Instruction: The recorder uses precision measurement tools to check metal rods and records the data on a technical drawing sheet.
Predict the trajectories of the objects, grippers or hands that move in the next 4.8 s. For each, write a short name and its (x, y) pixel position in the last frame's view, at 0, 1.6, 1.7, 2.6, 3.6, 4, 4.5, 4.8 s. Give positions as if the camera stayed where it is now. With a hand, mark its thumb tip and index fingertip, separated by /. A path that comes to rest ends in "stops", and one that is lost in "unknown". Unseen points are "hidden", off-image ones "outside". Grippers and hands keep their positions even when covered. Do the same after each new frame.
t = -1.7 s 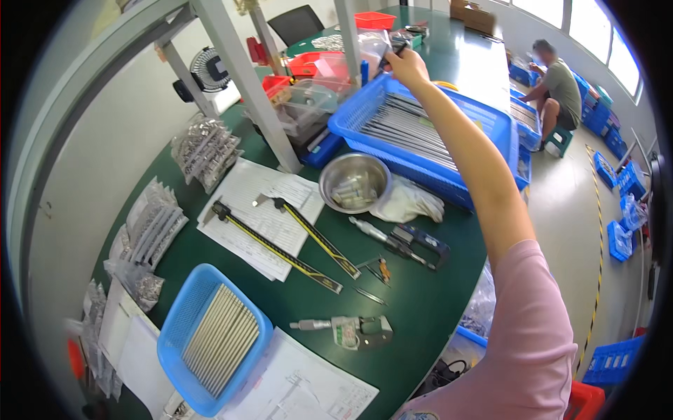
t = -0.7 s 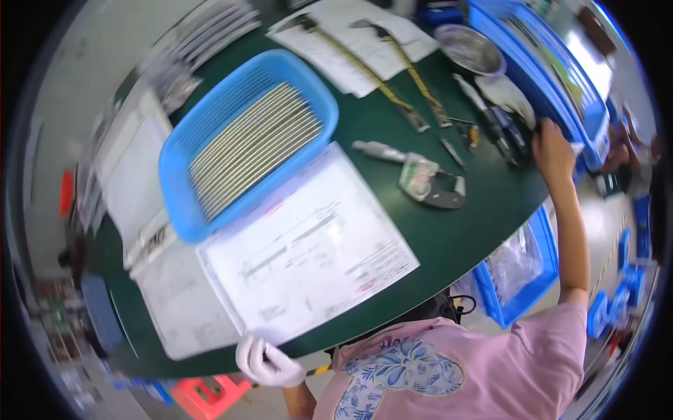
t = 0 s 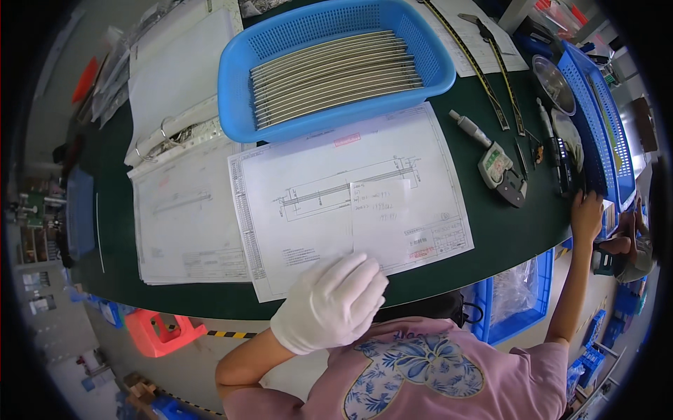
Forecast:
black pen: hidden (419, 192) (424, 192) (444, 239) stops
small handwritten paper slip: (383, 218) (400, 242) (400, 241) (394, 242) stops
left hand: (369, 297)/(376, 278) (392, 292)/(393, 258) (392, 292)/(393, 259) (402, 285)/(389, 260) (400, 284)/(391, 255) stops
right hand: (582, 191)/(588, 193) (408, 212)/(395, 190) (404, 209)/(392, 187) (397, 228)/(415, 226) stops

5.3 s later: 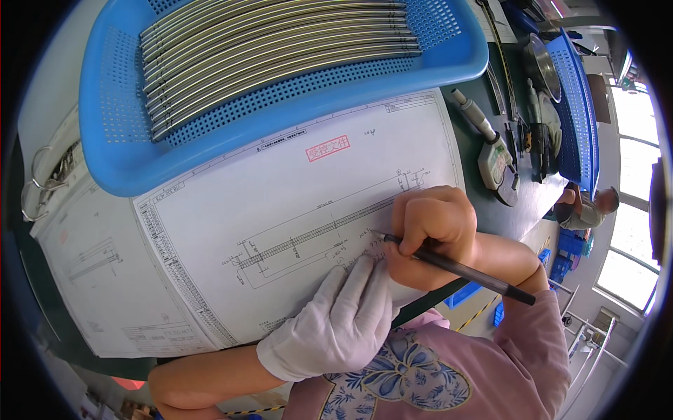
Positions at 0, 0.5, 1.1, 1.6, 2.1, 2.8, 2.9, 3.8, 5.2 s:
black pen: (455, 267) (459, 266) (458, 267) (464, 265) (466, 265) (437, 279) (434, 271) (456, 299) (458, 278)
left hand: (381, 301)/(371, 285) (385, 305)/(377, 278) (385, 305)/(376, 279) (382, 306)/(374, 281) (382, 306)/(373, 282) (380, 305)/(376, 283) (373, 306)/(372, 285) (364, 301)/(358, 289) (356, 304)/(358, 290)
right hand: (390, 244)/(417, 247) (395, 240)/(424, 244) (399, 239)/(424, 244) (403, 238)/(430, 242) (404, 234)/(430, 241) (388, 271)/(408, 268) (382, 264)/(406, 260) (408, 280)/(434, 281) (417, 261)/(437, 265)

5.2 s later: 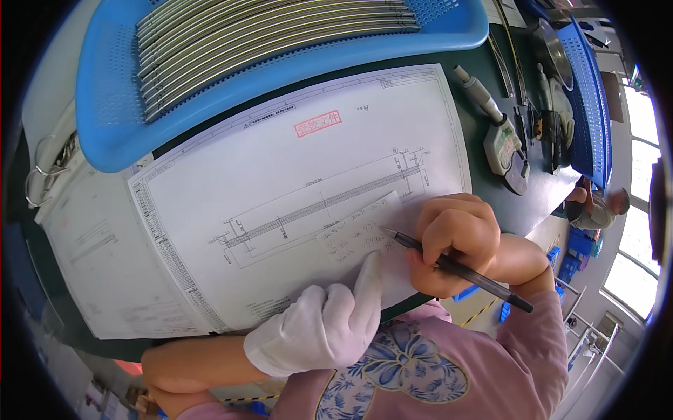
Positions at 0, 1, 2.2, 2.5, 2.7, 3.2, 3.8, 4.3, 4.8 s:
black pen: (459, 269) (484, 244) (468, 263) (470, 263) (472, 262) (474, 263) (475, 266) (479, 265) (482, 265)
left hand: (351, 292)/(353, 277) (352, 295)/(355, 294) (356, 294)/(350, 302) (355, 295)/(350, 302) (358, 294)/(352, 300) (353, 294)/(348, 304) (357, 293)/(359, 287) (354, 293)/(351, 300) (349, 294)/(345, 305)
right hand: (416, 249)/(435, 254) (425, 242)/(438, 230) (407, 248)/(439, 250) (410, 246)/(442, 250) (412, 245)/(444, 249) (413, 243)/(443, 248) (419, 239)/(447, 245) (423, 236)/(450, 244) (424, 237)/(451, 245)

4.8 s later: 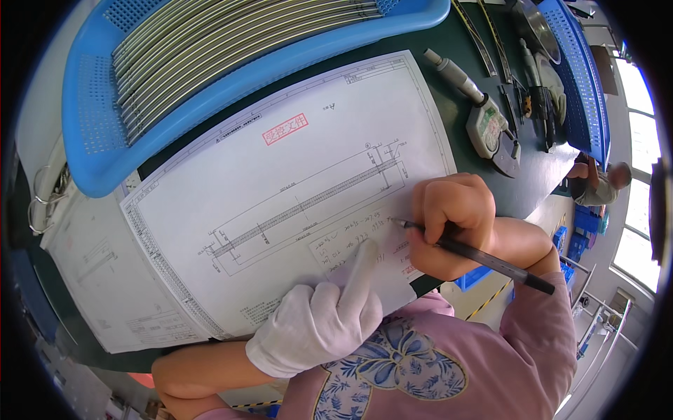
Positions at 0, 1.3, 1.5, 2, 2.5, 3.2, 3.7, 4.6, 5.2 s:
black pen: (476, 255) (478, 249) (474, 248) (486, 258) (475, 261) (431, 285) (467, 276) (452, 266) (432, 272)
left hand: (343, 292)/(340, 303) (352, 291)/(335, 304) (345, 292)/(340, 300) (345, 292)/(343, 298) (337, 297)/(346, 286) (335, 304)/(343, 285) (333, 302)/(343, 288) (342, 295)/(352, 283) (345, 295)/(351, 283)
right hand: (413, 229)/(442, 236) (413, 240)/(434, 234) (412, 231)/(426, 218) (422, 241)/(446, 239) (412, 249)/(437, 247) (380, 275)/(394, 274) (411, 255)/(432, 252) (391, 257)/(414, 253) (380, 271)/(404, 263)

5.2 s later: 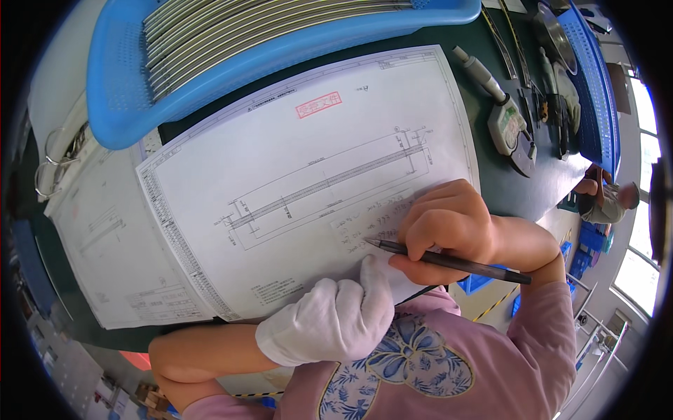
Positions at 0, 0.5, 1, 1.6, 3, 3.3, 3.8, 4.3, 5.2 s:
black pen: (449, 261) (451, 262) (457, 263) (471, 251) (422, 247) (421, 248) (445, 266) (443, 283) (444, 283)
left hand: (358, 282)/(366, 269) (362, 283)/(368, 271) (359, 284)/(370, 272) (352, 284)/(365, 274) (362, 284)/(371, 270) (359, 282)/(370, 271) (360, 282)/(364, 273) (363, 289)/(360, 282) (365, 291)/(367, 282)
right hand: (397, 258)/(422, 250) (401, 254)/(424, 249) (406, 249)/(430, 249) (416, 231)/(445, 232) (391, 250)/(403, 235) (392, 248)/(397, 235) (407, 261)/(409, 255) (383, 281)/(409, 276) unknown

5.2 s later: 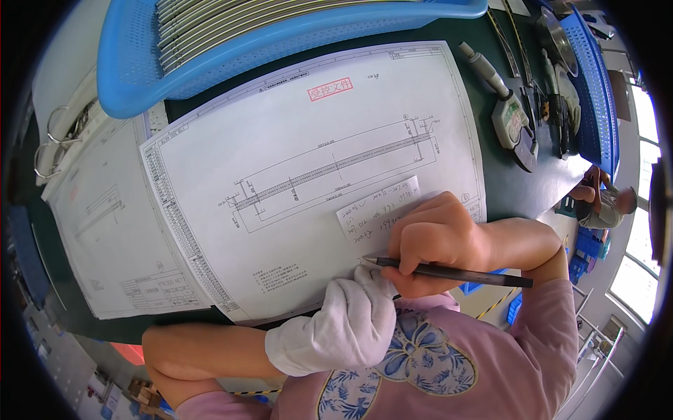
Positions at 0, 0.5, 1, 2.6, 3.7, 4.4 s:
black pen: (448, 273) (449, 273) hidden (451, 277) (456, 281) (462, 279)

